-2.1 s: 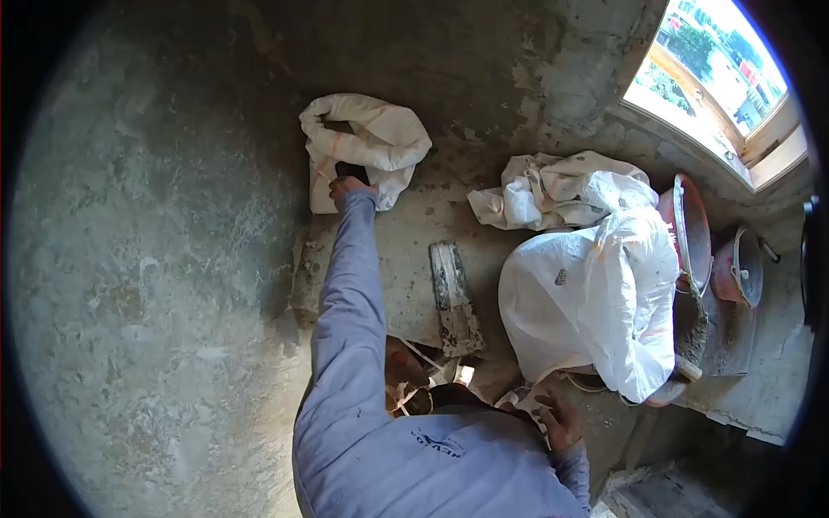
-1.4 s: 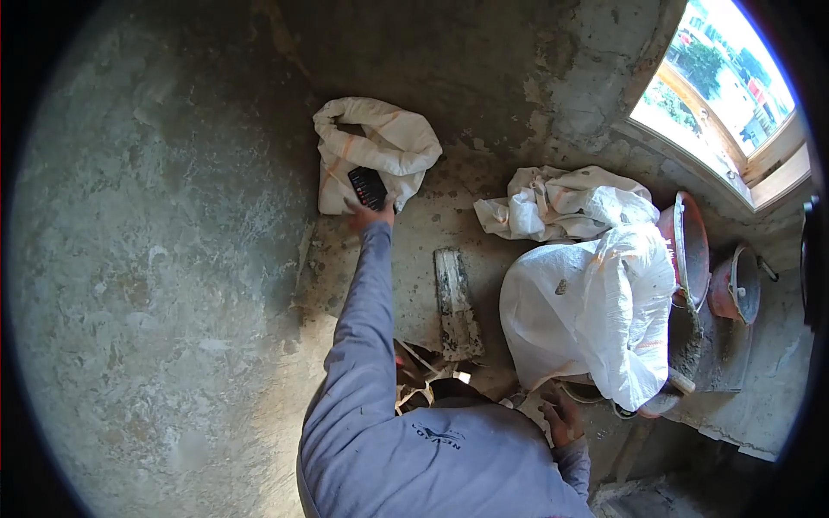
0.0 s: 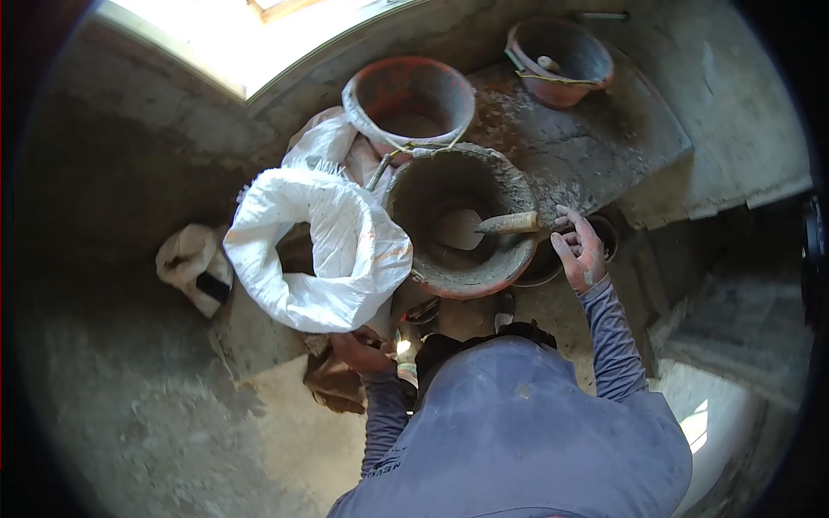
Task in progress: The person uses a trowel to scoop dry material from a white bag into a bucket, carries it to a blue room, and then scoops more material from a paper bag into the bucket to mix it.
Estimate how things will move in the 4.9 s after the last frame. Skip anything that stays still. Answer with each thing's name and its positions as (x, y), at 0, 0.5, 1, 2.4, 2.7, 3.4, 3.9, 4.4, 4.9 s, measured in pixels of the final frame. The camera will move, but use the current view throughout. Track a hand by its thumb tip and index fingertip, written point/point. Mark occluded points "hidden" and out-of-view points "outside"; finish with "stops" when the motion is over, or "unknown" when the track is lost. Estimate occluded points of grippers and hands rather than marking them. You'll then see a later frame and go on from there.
large white woven sack of sand: (319, 251) (319, 248) (294, 281) (338, 258) (344, 258) (353, 260) (352, 253) (363, 250) (367, 256)
wooden-handled trowel: (479, 227) (469, 230) (410, 221) hidden hidden hidden hidden hidden (318, 278)
left hand: (354, 327)/(344, 314) (283, 294)/(285, 279) (230, 346)/(234, 315) (294, 309)/(286, 311) (296, 298)/(295, 304) (288, 296)/(299, 293) (280, 294)/(284, 276) (292, 299)/(299, 285) (284, 298)/(301, 290)
right hand: (556, 237)/(560, 210) (509, 227)/(502, 201) (510, 218)/(508, 195) (323, 255)/(327, 252) (317, 255)/(320, 252) (328, 271)/(327, 254) (327, 274)/(323, 258) (347, 289)/(346, 270) (342, 285)/(340, 269)

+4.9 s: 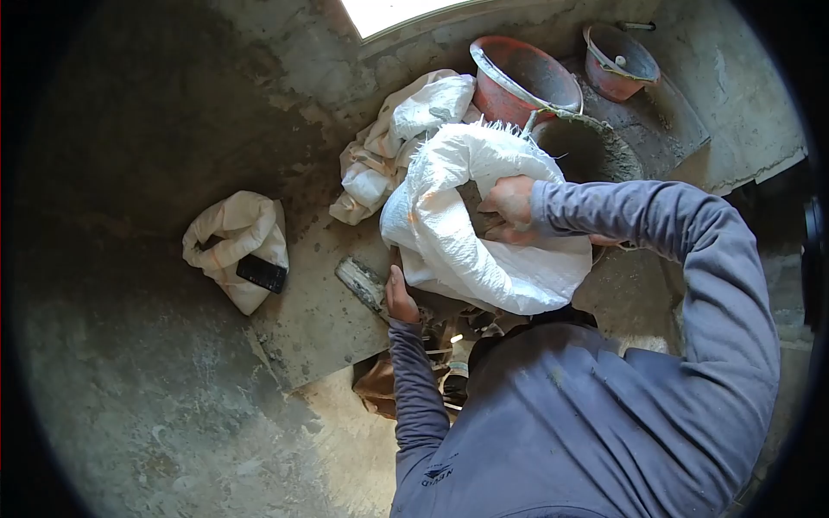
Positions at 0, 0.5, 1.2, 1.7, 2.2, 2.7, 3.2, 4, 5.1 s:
large white woven sack of sand: (479, 223) (479, 212) (480, 206) (478, 213) (470, 232) (454, 234) (470, 235) (468, 245) (479, 217)
wooden-handled trowel: (487, 223) (516, 202) (644, 150) (637, 131) (523, 185) hidden hidden hidden (645, 139)
left hand: (390, 270)/(405, 262) (402, 297)/(405, 274) (514, 280)/(457, 266) (501, 296)/(446, 273) (496, 321)/(463, 260) (376, 304)/(376, 283) (384, 246)/(394, 233) (378, 241)/(396, 223) (439, 256)/(387, 242)
right hand: (503, 235)/(495, 219) (557, 211)/(546, 194) (691, 174)/(677, 151) (682, 152)/(667, 131) (562, 185)/(555, 171) (465, 206)/(463, 200) (477, 233)/(481, 221) (477, 244)/(479, 228) (693, 168)/(680, 151)

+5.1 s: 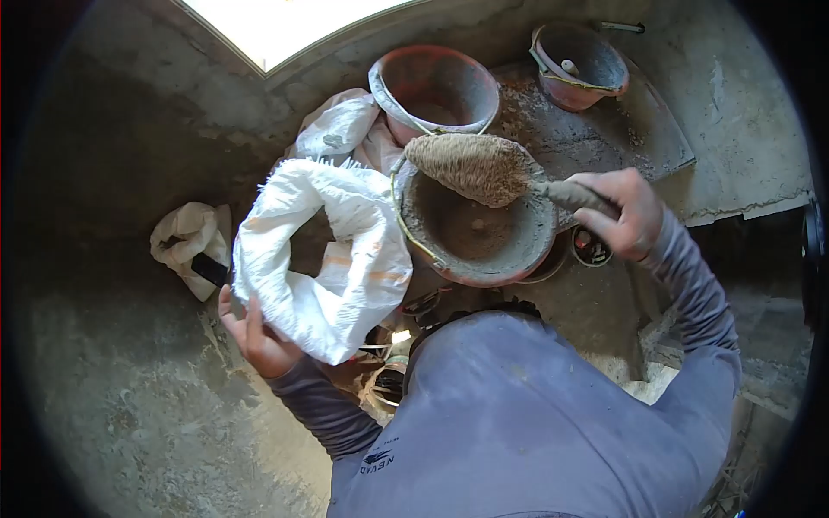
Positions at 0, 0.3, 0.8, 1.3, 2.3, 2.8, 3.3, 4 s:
large white woven sack of sand: (323, 256) (330, 259) (330, 268) (280, 281) (301, 256) (338, 251) stops
wooden-handled trowel: (508, 179) (516, 175) (513, 143) (477, 164) (400, 212) (529, 181) (559, 191) (571, 209)
cement-crusted mixing bucket: (477, 214) (477, 214) (477, 214) (477, 214) (477, 214) (477, 214) (480, 211) (507, 207)
left hand: (256, 300)/(227, 285) (256, 310)/(237, 300) (275, 326)/(266, 297) (233, 326)/(203, 290) (245, 296)/(218, 257) (355, 322)/(364, 316) (408, 246)/(414, 248) (436, 172)/(403, 166)
right hand: (583, 220)/(569, 194) (581, 209)/(563, 182) (586, 195)/(579, 156) (343, 262)/(338, 255) (470, 213)/(466, 201) (578, 223)/(567, 201) (605, 235)/(603, 209) (611, 249)/(613, 225)

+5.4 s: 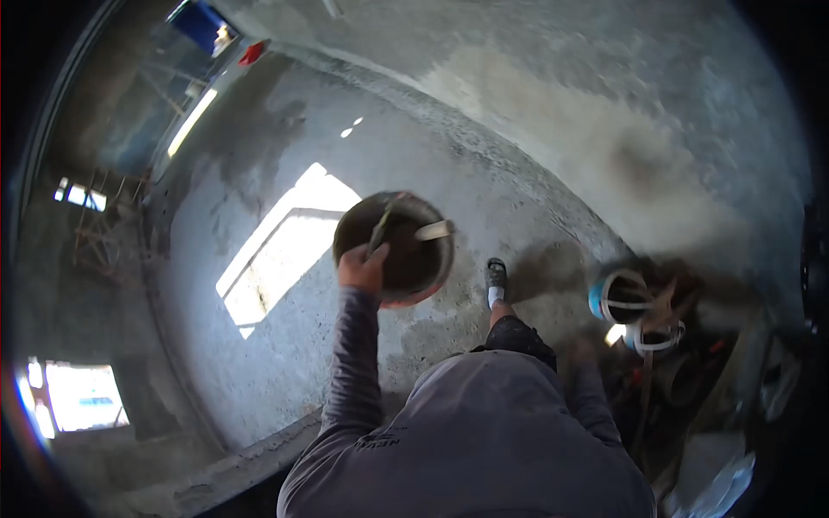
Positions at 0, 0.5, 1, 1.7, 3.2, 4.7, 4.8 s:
wooden-handled trowel: (427, 233) (323, 272) (301, 190) (251, 109) (223, 62) (204, 64) (202, 63)
cement-crusted mixing bucket: (394, 250) (320, 313) (300, 221) (247, 132) (220, 72) (200, 71) (199, 70)
left hand: (384, 245)/(380, 252) (281, 281)/(285, 301) (265, 213)/(270, 231) (221, 125)/(228, 131) (206, 70)/(207, 76) (194, 69)/(196, 73) (194, 67)/(195, 71)
right hand: (572, 343)/(575, 335) (565, 239)/(567, 234) (404, 126)/(404, 124) (411, 118)/(414, 119) (265, 47)/(268, 48) (248, 53)/(251, 52) (251, 53)/(255, 52)

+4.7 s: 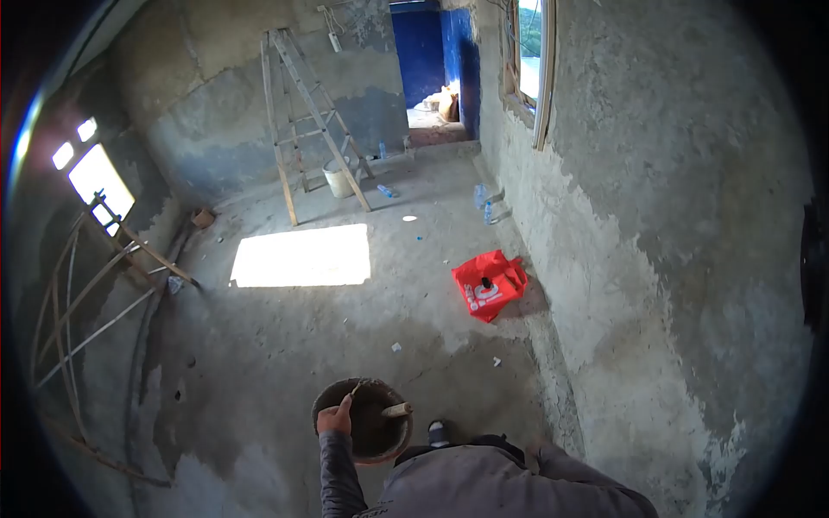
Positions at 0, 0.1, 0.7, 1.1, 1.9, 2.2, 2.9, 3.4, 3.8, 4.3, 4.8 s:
wooden-handled trowel: (394, 411) (390, 379) (406, 219) (398, 158) (385, 117) (393, 108) (429, 76) (438, 58) (435, 67) (432, 68) (435, 85)
cement-crusted mixing bucket: (364, 420) (360, 386) (386, 219) (383, 159) (376, 117) (382, 107) (422, 76) (432, 59) (428, 66) (425, 67) (429, 83)
left hand: (346, 397)/(344, 417) (347, 367)/(345, 390) (359, 203)/(357, 222) (372, 144)/(369, 157) (364, 110)/(363, 117) (377, 101)/(374, 109) (419, 69)/(416, 76) (424, 53)/(423, 58) (429, 65)/(426, 69) (426, 66)/(424, 69) (432, 84)/(429, 87)
right hand: (523, 451)/(529, 430) (529, 455)/(535, 439) (503, 254)/(503, 258) (438, 41)/(438, 31) (419, 27)/(415, 22) (426, 36)/(426, 35) (459, 128)/(465, 130) (459, 85)/(461, 83) (470, 121)/(474, 125) (458, 85)/(459, 87) (447, 89)/(447, 90)

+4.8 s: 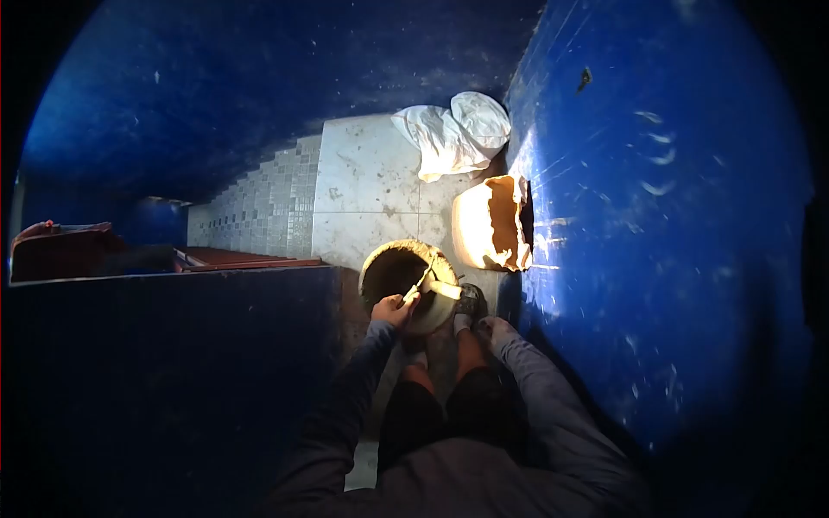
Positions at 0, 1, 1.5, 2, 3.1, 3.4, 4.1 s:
wooden-handled trowel: (440, 287) (440, 249) (443, 241) (444, 252) (508, 226) (504, 220) (501, 242)
cement-crusted mixing bucket: (408, 286) (427, 246) (427, 244) (424, 246) stops
left hand: (419, 295)/(404, 309) (444, 251)/(433, 263) (430, 249)/(426, 258) (423, 246)/(423, 255) (474, 244)/(465, 252) (476, 238)/(469, 241) (482, 236)/(477, 249)
right hand: (481, 330)/(483, 320) (447, 266)/(456, 261) (454, 263)/(460, 266) (461, 267)/(460, 257) (505, 261)/(514, 245) (504, 244)/(507, 234) (492, 244)/(493, 250)

